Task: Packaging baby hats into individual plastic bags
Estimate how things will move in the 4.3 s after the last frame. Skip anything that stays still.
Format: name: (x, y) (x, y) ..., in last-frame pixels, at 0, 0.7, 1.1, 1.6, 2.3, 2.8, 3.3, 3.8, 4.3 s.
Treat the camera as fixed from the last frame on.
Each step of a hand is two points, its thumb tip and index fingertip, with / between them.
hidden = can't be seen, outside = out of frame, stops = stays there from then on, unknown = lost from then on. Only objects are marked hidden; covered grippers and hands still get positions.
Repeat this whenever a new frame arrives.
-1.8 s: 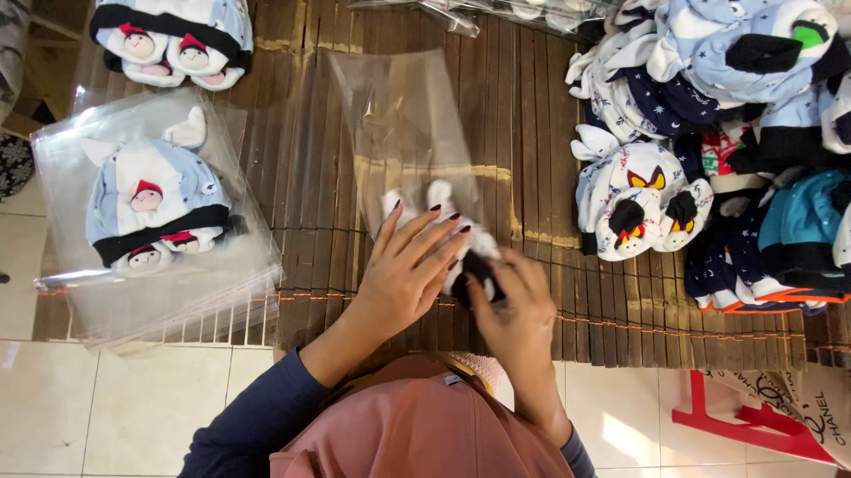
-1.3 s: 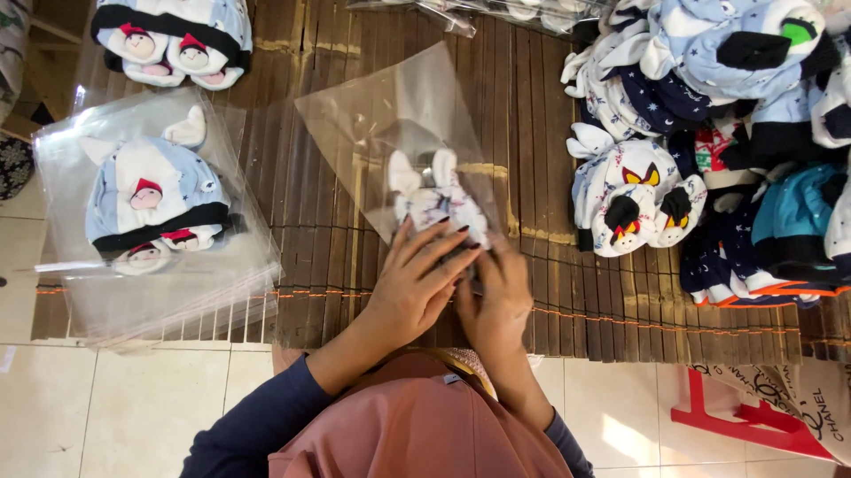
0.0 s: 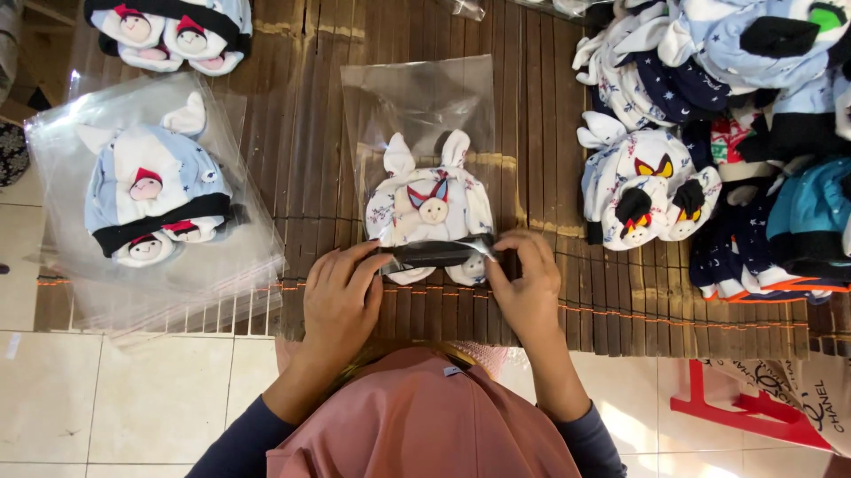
white baby hat set with blue-and-red-eared face: (429, 219) (426, 216) (429, 210) (431, 210) (434, 189) (433, 174) (428, 160) (427, 149) (427, 151)
clear plastic bag: (423, 159) (431, 170) (440, 168) (431, 176) (428, 173) (427, 171) (427, 168) (425, 158) (425, 158)
left hand: (376, 271)/(391, 248) (376, 266)/(377, 267) (382, 268)/(382, 267) (395, 271)/(395, 268) (396, 276)/(398, 273) (394, 281)/(398, 275) (377, 283)/(367, 240) (358, 221)/(363, 216) (371, 215)/(374, 217)
right hand: (489, 253)/(494, 247) (461, 288)/(475, 232) (462, 263)/(483, 248) (398, 305)/(400, 265) (401, 270)/(410, 213) (404, 264)/(428, 208) (420, 311)/(429, 255) (508, 197)/(504, 197) (495, 196)/(494, 198)

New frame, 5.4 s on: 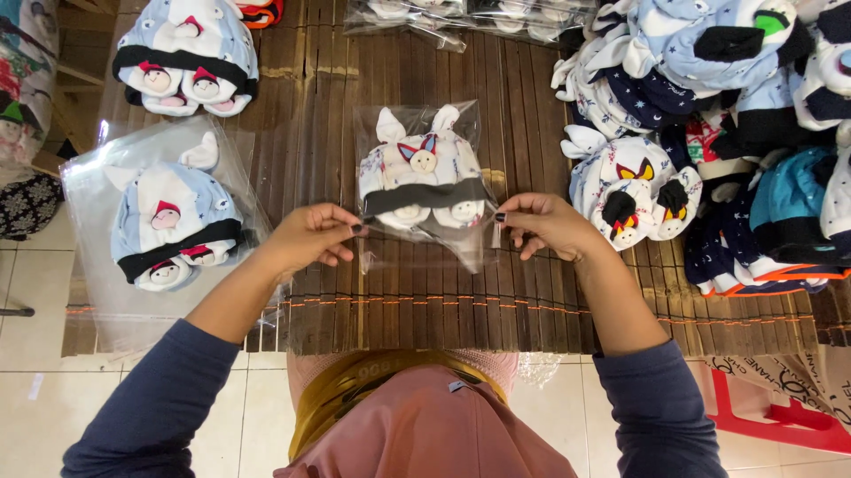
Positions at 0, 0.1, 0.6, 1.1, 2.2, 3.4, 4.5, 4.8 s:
white baby hat set with blue-and-red-eared face: (422, 175) (422, 166) (421, 158) (431, 164) (435, 182) (408, 146) (319, 84) (313, 88)
clear plastic bag: (422, 182) (423, 176) (423, 162) (431, 161) (436, 175) (411, 135) (321, 80) (314, 85)
left hand: (351, 230)/(358, 223) (350, 216)/(355, 209) (344, 196)/(347, 184) (355, 208)/(358, 196) (383, 212)/(373, 190) (351, 174)/(343, 136) (261, 106)/(260, 80) (230, 98)/(215, 64)
right hand: (505, 216)/(500, 214) (512, 206)/(503, 205) (513, 186)/(509, 191) (501, 193)/(515, 197) (489, 201)/(493, 180) (458, 172)/(469, 140) (367, 97)/(371, 82) (372, 105)/(384, 86)

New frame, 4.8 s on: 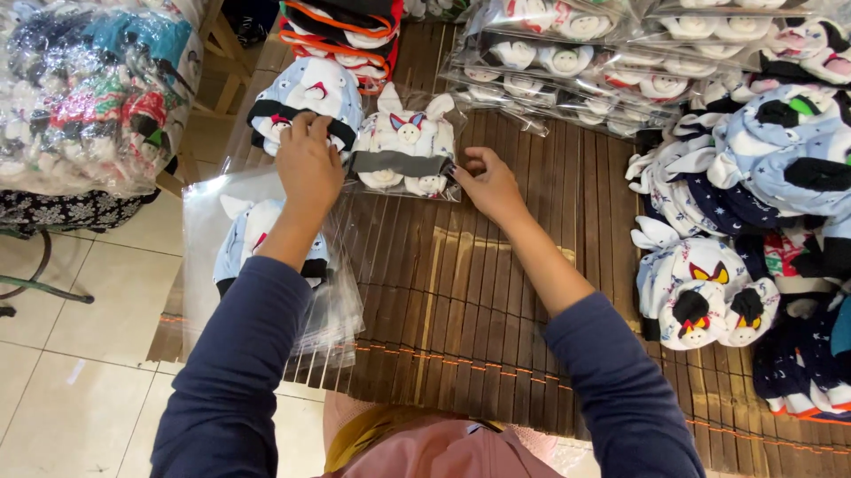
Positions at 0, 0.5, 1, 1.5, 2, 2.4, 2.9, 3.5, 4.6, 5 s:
white baby hat with yellow-eared face: (693, 279) (693, 279) (699, 285) (723, 289) (575, 299) (506, 298) (501, 302) (494, 296) (509, 290) (507, 288)
white baby bootie with black cuff: (691, 315) (691, 315) (697, 323) (631, 332) (558, 342) (494, 351) (644, 314) (639, 332) stops
white baby bootie with black cuff: (749, 312) (749, 312) (749, 312) (749, 312) (749, 312) (749, 312) (749, 312) (535, 313) (513, 347) (496, 343)
left hand: (335, 150)/(330, 121) (331, 164)/(324, 122) (476, 327)/(488, 295) (492, 367)/(505, 346) (506, 307)/(522, 309) (472, 313)/(478, 276) (491, 350)/(502, 318) (489, 356)/(493, 328) (491, 330)/(489, 324) (494, 332)/(492, 327)
right hand: (456, 173)/(468, 156) (514, 277)/(514, 247) (672, 338)/(726, 316) (762, 334)/(760, 323) (612, 364)/(609, 349) (497, 381)/(492, 347) (650, 343)/(650, 319) (549, 324)/(554, 315) (532, 381)/(536, 369) (509, 355)/(511, 350)

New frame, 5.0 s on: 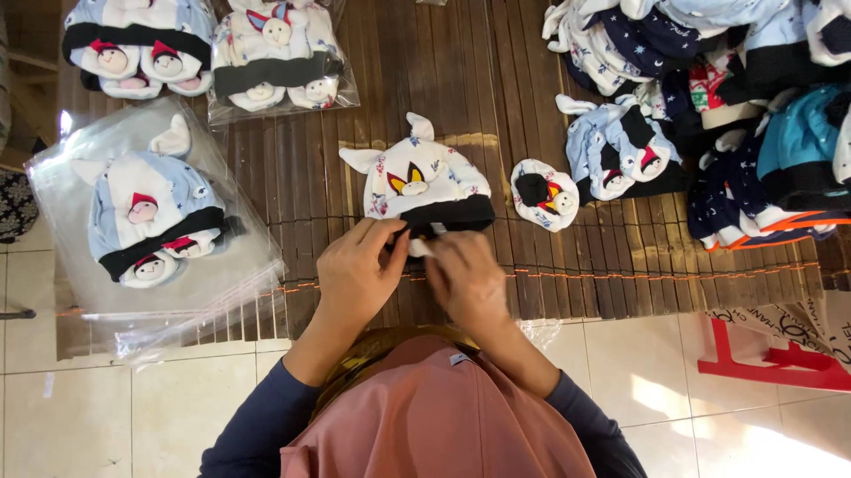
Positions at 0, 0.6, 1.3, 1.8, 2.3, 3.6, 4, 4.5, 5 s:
white baby bootie with black cuff: (544, 195) (544, 195) (544, 195) (541, 194) (442, 251) hidden (458, 233) (452, 241) (449, 241)
left hand: (407, 233)/(402, 227) (400, 230)/(394, 226) (390, 239)/(392, 217) (420, 227)/(424, 199) (422, 216)/(422, 184) (390, 236)/(387, 223) (398, 241)/(395, 234) (403, 268)/(400, 256) (407, 272)/(405, 251)
right hand: (429, 253)/(429, 247) (417, 256)/(426, 245) (396, 274)/(407, 252) (539, 221)/(549, 203) (433, 270)/(438, 261) (431, 240)/(425, 227) (411, 278)/(402, 252) (479, 235)/(464, 210) (458, 249)/(458, 244)

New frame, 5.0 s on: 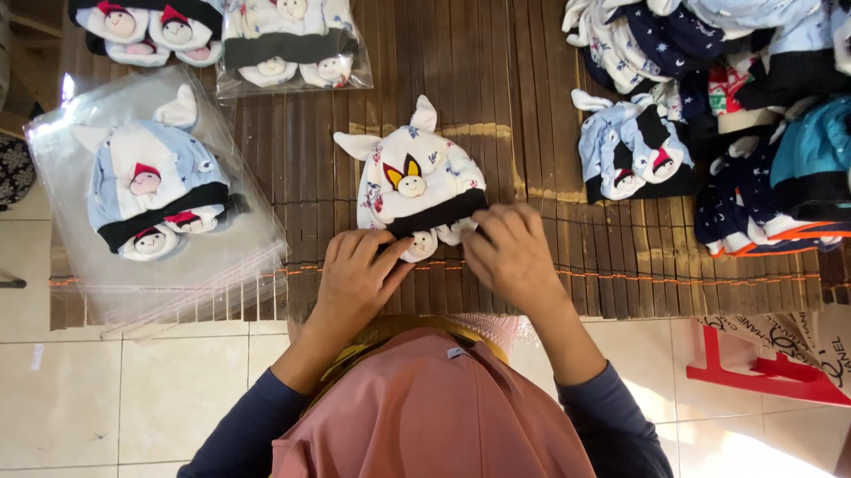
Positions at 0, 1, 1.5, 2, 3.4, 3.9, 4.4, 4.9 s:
white baby hat with yellow-eared face: (419, 179) (417, 173) (441, 180) (462, 159) (462, 159) (472, 171) stops
white baby bootie with black cuff: (456, 231) (450, 227) (476, 223) (492, 212) (492, 212) (507, 213) (509, 220) hidden
white baby bootie with black cuff: (418, 246) (431, 242) (436, 241) hidden (462, 218) (470, 230) (475, 232) hidden
clear plastic bag: hidden hidden hidden hidden (276, 208) (344, 224) (329, 195) (329, 195)
left hand: (411, 260)/(410, 239) (429, 206)/(430, 172) (249, 263)/(227, 233) (202, 267)/(200, 251) (181, 238)/(149, 194) (399, 264)/(396, 227) (457, 250)/(465, 204) (462, 250)/(469, 207)
right hand: (464, 239)/(464, 234) (475, 227)/(476, 188) (503, 176)/(502, 146) (394, 197)/(391, 171) (383, 203)/(367, 196) (511, 187)/(516, 167) (501, 189)/(529, 166) (474, 238)/(474, 186)

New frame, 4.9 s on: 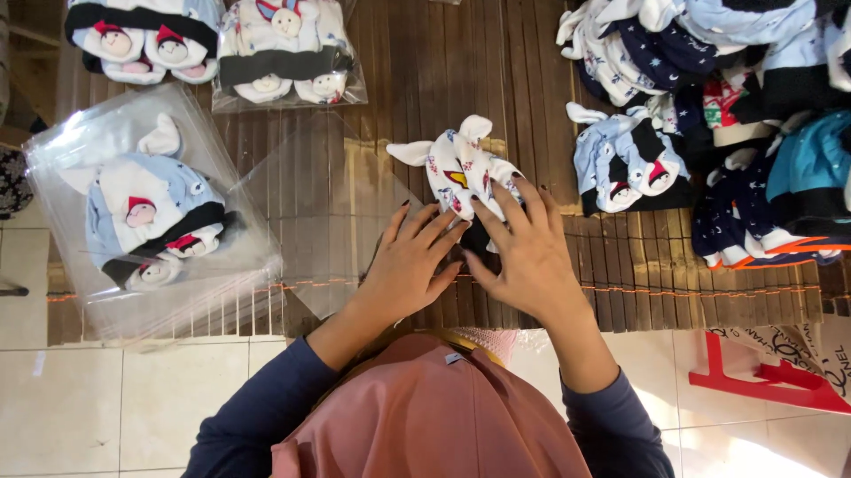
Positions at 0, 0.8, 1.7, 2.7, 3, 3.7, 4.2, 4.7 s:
white baby hat with yellow-eared face: (472, 183) (567, 163) (596, 246) (471, 281) (490, 262) (489, 231) (493, 232) (481, 243)
clear plastic bag: (326, 212) (402, 222) (403, 172) (402, 168) (402, 162) (476, 160) (479, 127) (453, 141)
left hand: (459, 264)/(466, 221) (428, 304)/(433, 290) (429, 251)/(427, 230) (421, 241)/(434, 232) (430, 240)/(447, 222) (463, 261)/(486, 235) (436, 219)/(453, 182) (445, 206)/(456, 196)
right hand: (471, 253)/(470, 201) (577, 216)/(595, 184) (611, 300)/(631, 274) (503, 316)/(495, 281) (513, 291)/(510, 270) (513, 275)/(519, 246) (529, 259)/(516, 248) (504, 278)/(502, 243)

